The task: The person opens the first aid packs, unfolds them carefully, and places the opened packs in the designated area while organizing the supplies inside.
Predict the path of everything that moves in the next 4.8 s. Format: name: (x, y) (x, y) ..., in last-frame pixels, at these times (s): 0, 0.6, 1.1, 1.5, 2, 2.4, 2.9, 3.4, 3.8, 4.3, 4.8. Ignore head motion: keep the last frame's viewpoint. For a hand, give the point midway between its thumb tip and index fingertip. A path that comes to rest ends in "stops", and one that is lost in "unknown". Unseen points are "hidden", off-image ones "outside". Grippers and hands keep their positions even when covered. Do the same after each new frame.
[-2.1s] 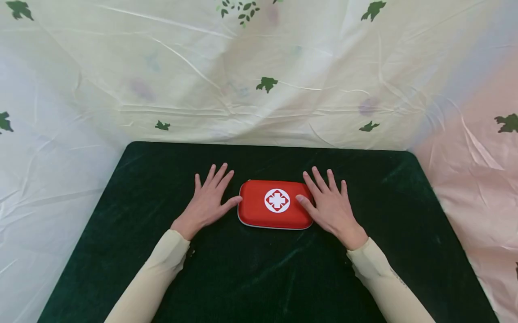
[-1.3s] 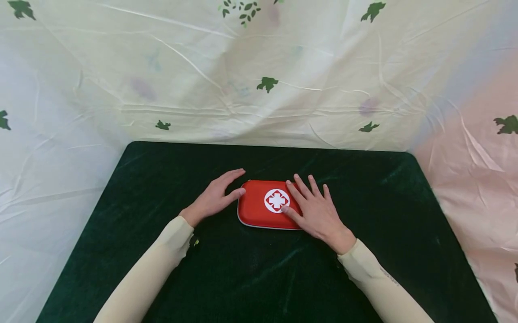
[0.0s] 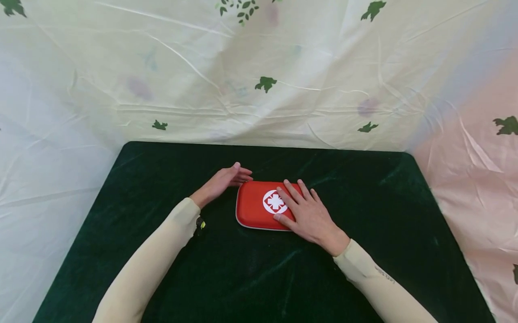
left hand: (247, 168) (248, 180) (244, 182) (241, 183) (238, 185) (236, 187) (235, 189) (233, 193) (233, 195) (232, 199) (232, 202)

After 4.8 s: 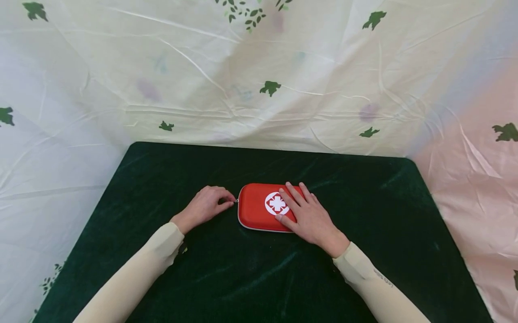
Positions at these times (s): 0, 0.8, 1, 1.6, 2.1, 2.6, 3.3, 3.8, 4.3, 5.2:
left hand: (235, 202) (235, 207) (235, 209) (235, 211) (235, 215) (235, 221) (236, 226) (236, 224) (239, 224) (242, 205)

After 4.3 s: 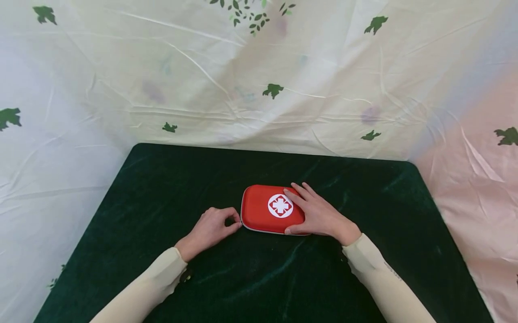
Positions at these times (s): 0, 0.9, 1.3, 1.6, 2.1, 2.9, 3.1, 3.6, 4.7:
red zippered first aid case: (280, 210) (284, 206) (285, 204) (286, 204) (284, 205) (286, 210) (287, 210) (287, 210) (292, 211)
left hand: (241, 225) (244, 207) (246, 198) (247, 192) (251, 183) (261, 178) (261, 177) (261, 180) (265, 180)
right hand: (285, 209) (289, 207) (292, 208) (294, 209) (294, 218) (301, 229) (301, 226) (282, 207) unknown

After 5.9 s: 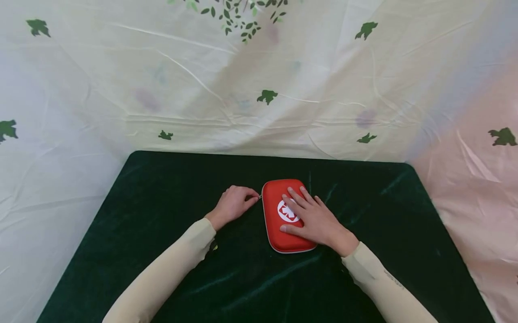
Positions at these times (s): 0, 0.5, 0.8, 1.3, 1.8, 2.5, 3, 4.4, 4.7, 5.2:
left hand: (259, 198) (260, 204) (260, 207) (260, 213) (261, 212) (256, 205) (253, 210) (253, 228) (251, 232) (252, 237)

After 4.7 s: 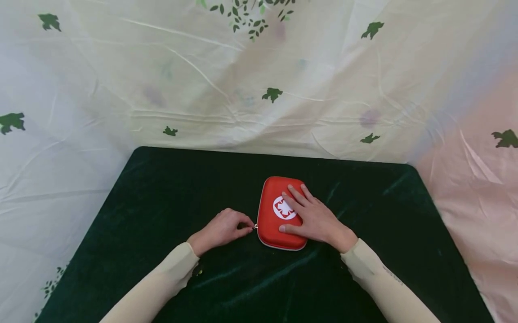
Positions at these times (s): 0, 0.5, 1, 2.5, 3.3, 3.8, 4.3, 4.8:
left hand: (254, 229) (254, 234) (255, 240) (256, 228) (252, 203) (254, 199) (256, 197) (257, 194)

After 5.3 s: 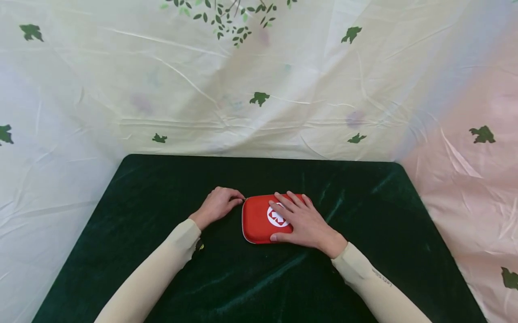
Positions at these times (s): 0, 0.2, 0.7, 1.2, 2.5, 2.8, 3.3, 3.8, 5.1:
left hand: (244, 200) (241, 202) (238, 209) (238, 216) (240, 240) (243, 245) (250, 254) (252, 252) (262, 201)

